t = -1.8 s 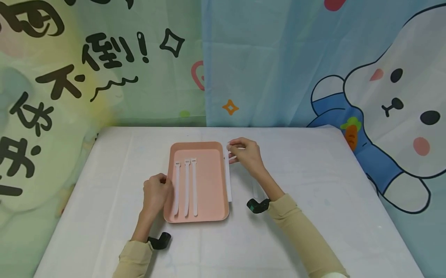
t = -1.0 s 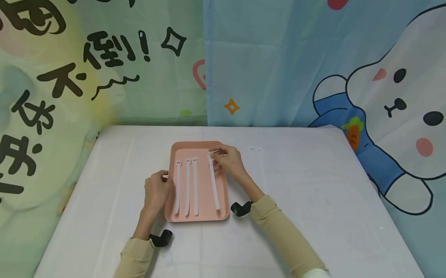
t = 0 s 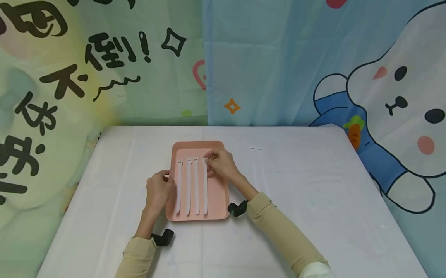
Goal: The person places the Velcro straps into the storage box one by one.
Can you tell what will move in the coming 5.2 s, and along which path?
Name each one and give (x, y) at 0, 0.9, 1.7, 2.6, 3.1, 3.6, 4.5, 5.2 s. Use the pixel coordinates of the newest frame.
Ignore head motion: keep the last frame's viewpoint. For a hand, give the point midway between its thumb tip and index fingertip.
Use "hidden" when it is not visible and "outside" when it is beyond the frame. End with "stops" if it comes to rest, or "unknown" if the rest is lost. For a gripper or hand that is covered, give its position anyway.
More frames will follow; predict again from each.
right hand: (215, 158) (217, 161) (247, 153) (267, 147) (264, 146) (262, 146) (259, 146) (254, 142)

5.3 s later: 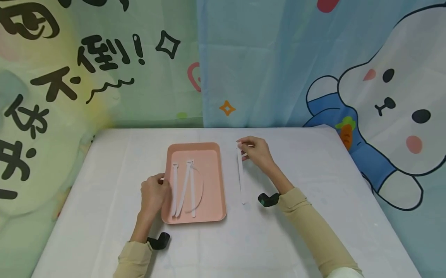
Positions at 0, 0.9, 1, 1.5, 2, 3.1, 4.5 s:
white Velcro strap: (240, 175) (216, 180) (214, 180) (208, 185) (206, 189) stops
right hand: (247, 143) (225, 147) (223, 149) (217, 154) (214, 158) (216, 158) (242, 154)

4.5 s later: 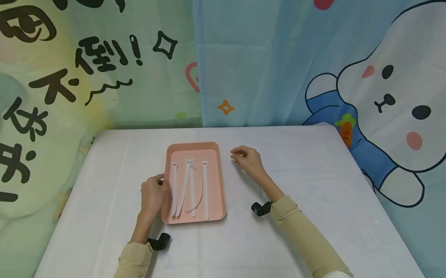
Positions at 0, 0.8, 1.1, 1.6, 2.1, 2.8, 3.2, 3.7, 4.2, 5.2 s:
white Velcro strap: (259, 172) (259, 172) (259, 172) (259, 173) (260, 174) (256, 172) (253, 173) (237, 175) (225, 177) (211, 185)
right hand: (241, 153) (262, 149) (263, 148) (265, 148) (261, 149) (255, 146) (252, 143) (243, 142) (235, 143) (219, 155)

